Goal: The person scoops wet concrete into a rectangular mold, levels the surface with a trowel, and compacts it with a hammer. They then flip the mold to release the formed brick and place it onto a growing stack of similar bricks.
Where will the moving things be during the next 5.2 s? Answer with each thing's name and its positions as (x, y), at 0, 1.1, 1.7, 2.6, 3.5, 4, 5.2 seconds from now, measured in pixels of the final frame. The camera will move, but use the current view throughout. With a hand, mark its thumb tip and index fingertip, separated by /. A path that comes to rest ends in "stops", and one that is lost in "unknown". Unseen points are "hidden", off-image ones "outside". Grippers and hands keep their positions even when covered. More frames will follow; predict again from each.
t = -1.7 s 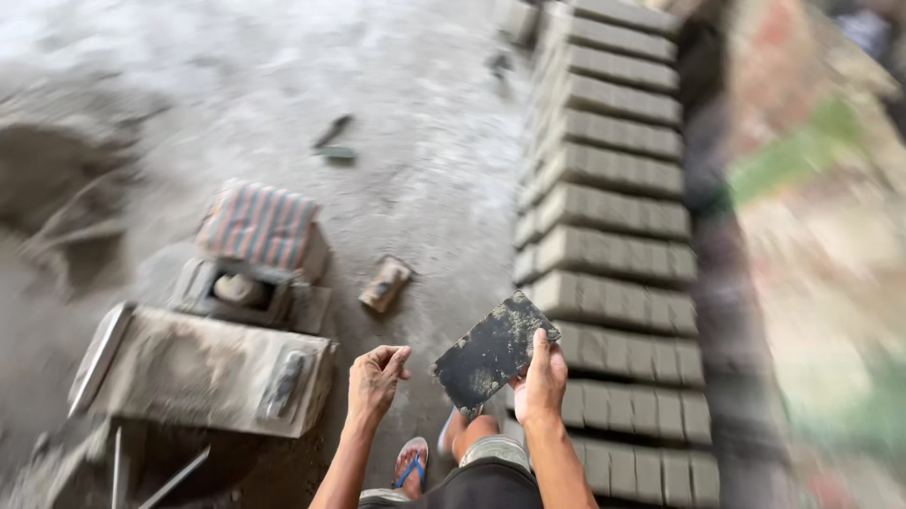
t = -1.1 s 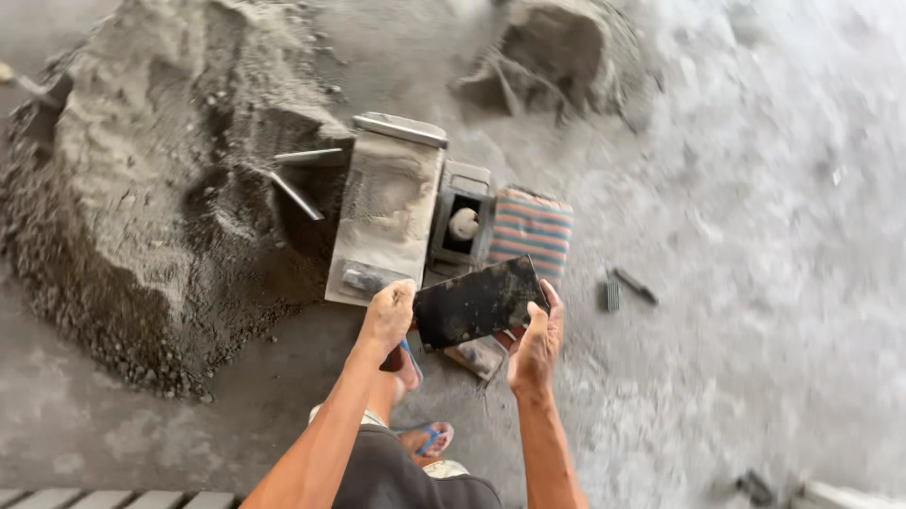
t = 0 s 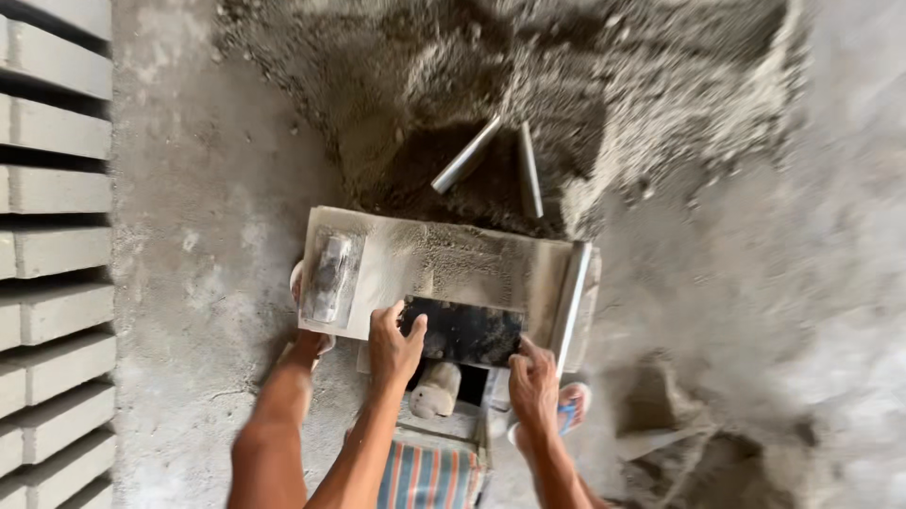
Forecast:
black rectangular base plate: (462, 332) (456, 315) (465, 308) (457, 297) (457, 297) (457, 297) hidden
metal brick mold with handles: (450, 392) (450, 392) (450, 392) (448, 381) (447, 350) (457, 295) hidden
flat metal scraper: (466, 156) (466, 156) (466, 156) (466, 156) (466, 156) (466, 156) (582, 1)
flat metal scraper: (531, 170) (531, 170) (531, 170) (531, 170) (531, 170) (531, 170) (677, 44)
left hand: (424, 324)/(403, 310) (363, 420)/(344, 438) (429, 325)/(427, 339) (379, 372)/(371, 372) (345, 330)/(357, 340) (357, 272)/(367, 283) (561, 15)/(557, 10)
right hand: (517, 364)/(522, 343) (486, 477)/(507, 456) (473, 326)/(469, 348) (510, 396)/(525, 380) (536, 369)/(522, 372) (539, 312)/(529, 309) (673, 58)/(678, 53)

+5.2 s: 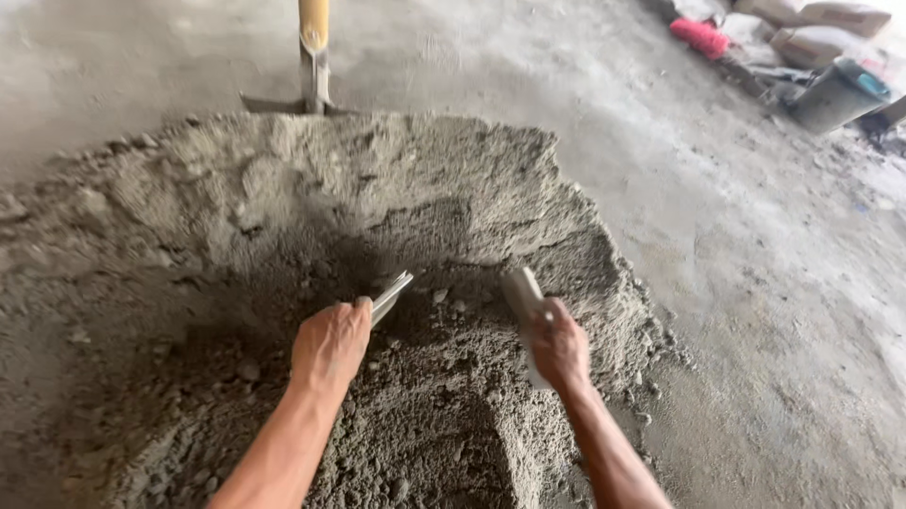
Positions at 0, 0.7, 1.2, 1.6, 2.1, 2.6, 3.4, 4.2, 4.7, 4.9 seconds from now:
flat metal scraper: (385, 298) outside outside outside outside hidden outside outside outside outside
flat metal scraper: (525, 308) outside outside outside outside outside outside outside outside outside
left hand: (361, 326)/(355, 319) outside outside outside unknown
right hand: (533, 327)/(534, 319) outside outside outside unknown

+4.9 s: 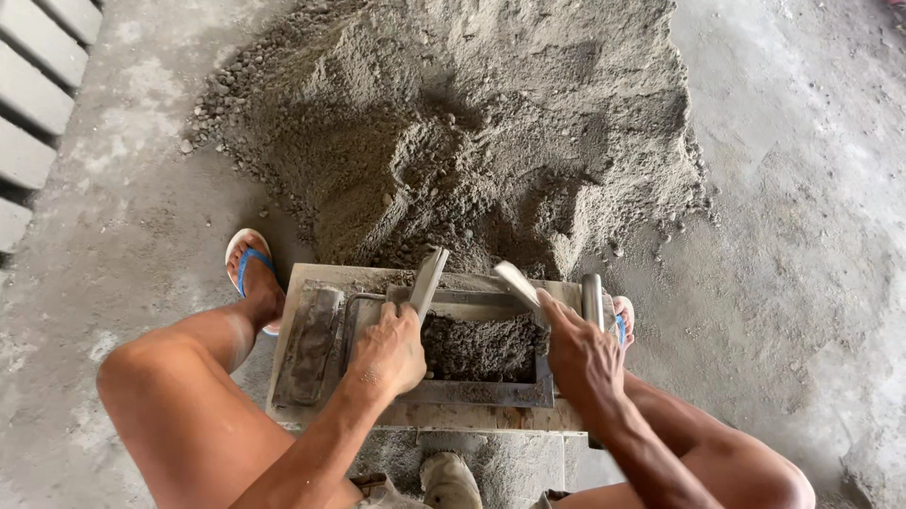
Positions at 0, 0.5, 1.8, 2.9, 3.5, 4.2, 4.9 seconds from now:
flat metal scraper: (426, 287) (487, 307) (407, 189) (485, 303) (331, 318) (478, 212) (462, 232)
flat metal scraper: (521, 291) (478, 416) (488, 233) (494, 446) (605, 381) (515, 212) (516, 229)
left hand: (412, 354)/(406, 331) (443, 316)/(485, 304) (401, 205)/(391, 193) (449, 327)/(483, 315) (339, 350)/(319, 336) (476, 228)/(458, 222) (360, 323)/(355, 333)
right hand: (573, 338)/(544, 304) (525, 396)/(517, 403) (495, 219)/(487, 215) (543, 426)/(520, 425) (608, 399)/(608, 399) (512, 240)/(532, 232) (578, 352)/(577, 361)

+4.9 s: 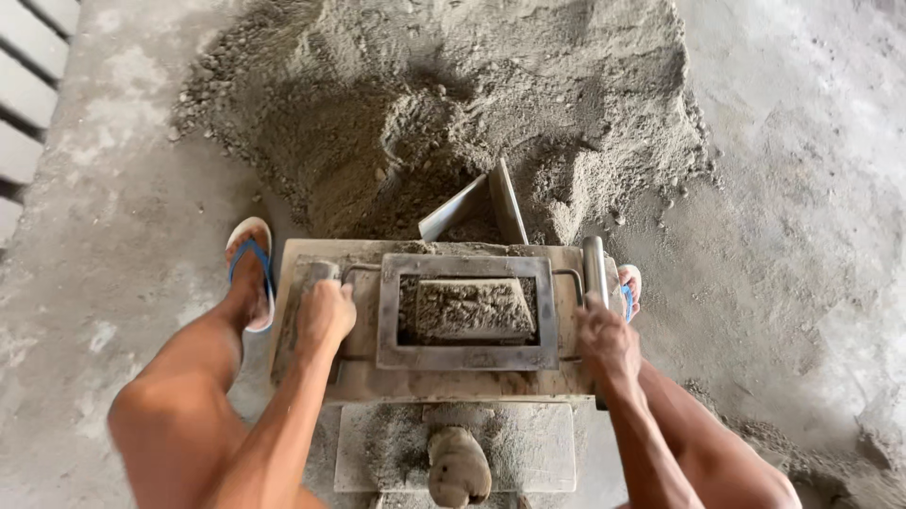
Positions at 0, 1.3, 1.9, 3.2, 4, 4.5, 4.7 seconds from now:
wooden press block with handle: hidden (128, 490) (455, 275) (472, 301) (468, 302) (465, 293) (470, 306)
steel pipe: (596, 290) (596, 290) (596, 290) (526, 366) (557, 305) (504, 349) (516, 392)
left hand: (349, 295)/(345, 307) (142, 495)/(123, 457) (497, 305)/(475, 269) (450, 349)/(433, 267) (429, 362)/(421, 274) (432, 362)/(424, 273) (435, 356)/(426, 272)
right hand: (577, 312)/(577, 322) (93, 402)/(89, 394) (601, 289)/(616, 274) (512, 322)/(501, 350) (523, 326)/(538, 335) (533, 334)/(523, 350) (514, 348)/(499, 377)

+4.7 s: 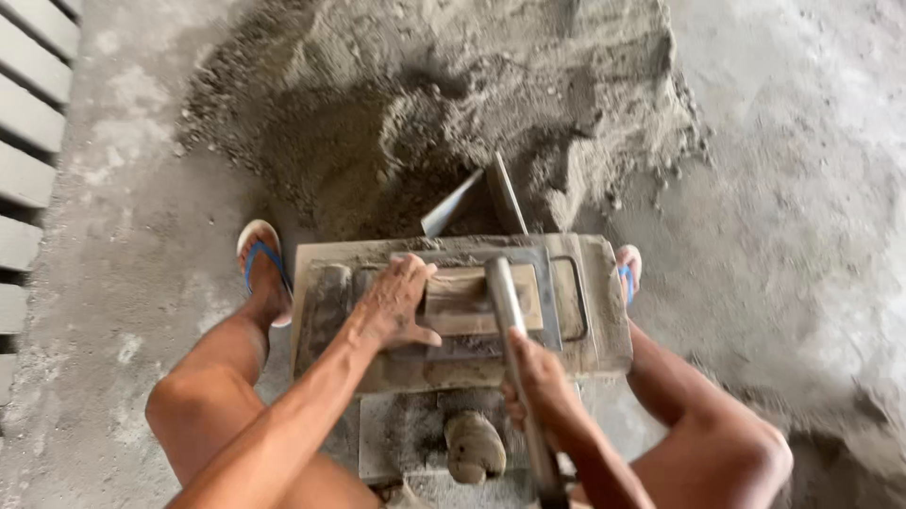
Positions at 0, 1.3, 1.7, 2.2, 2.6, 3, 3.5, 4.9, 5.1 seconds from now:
wooden press block with handle: (474, 298) (493, 294) (285, 270) outside hidden hidden hidden hidden hidden
steel pipe: (524, 375) (576, 302) stops
left hand: (446, 348)/(430, 269) (503, 316)/(483, 281) (295, 306)/(274, 264) outside (273, 292)/(269, 267) (479, 312)/(489, 280) (377, 324)/(384, 289) (887, 429)/(866, 417) outside/(890, 457)
right hand: (518, 336)/(507, 363) (542, 306)/(516, 276) (327, 274)/(300, 243) outside/(198, 502) (360, 340)/(342, 321) (505, 269)/(521, 241) (449, 333)/(456, 292) (881, 452)/(890, 449) (821, 457)/(832, 461)

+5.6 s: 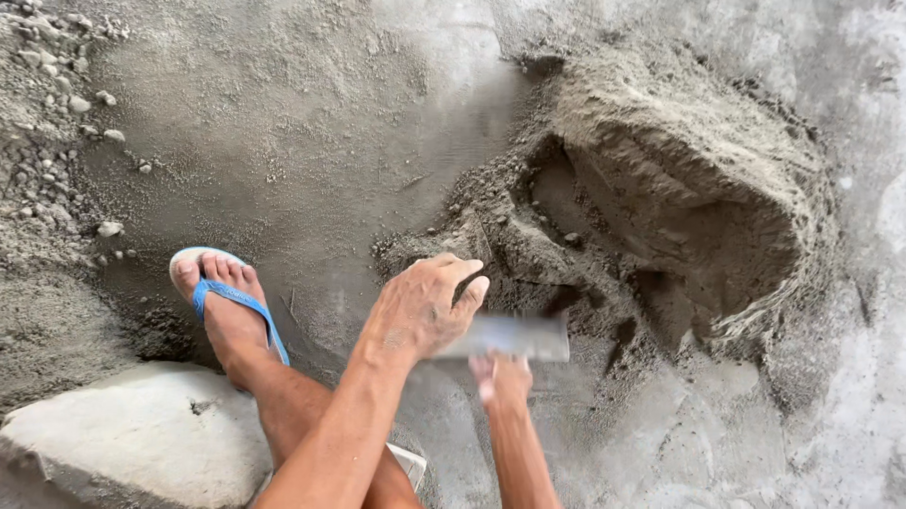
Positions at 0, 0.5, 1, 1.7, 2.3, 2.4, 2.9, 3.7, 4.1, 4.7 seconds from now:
wide metal leveling blade: (503, 338) (538, 296) outside outside outside outside outside outside outside outside
left hand: (483, 284)/(482, 277) (399, 327)/(409, 302) outside outside outside outside outside outside outside outside
right hand: (498, 359)/(513, 357) (527, 324)/(543, 326) outside outside outside outside outside outside outside outside

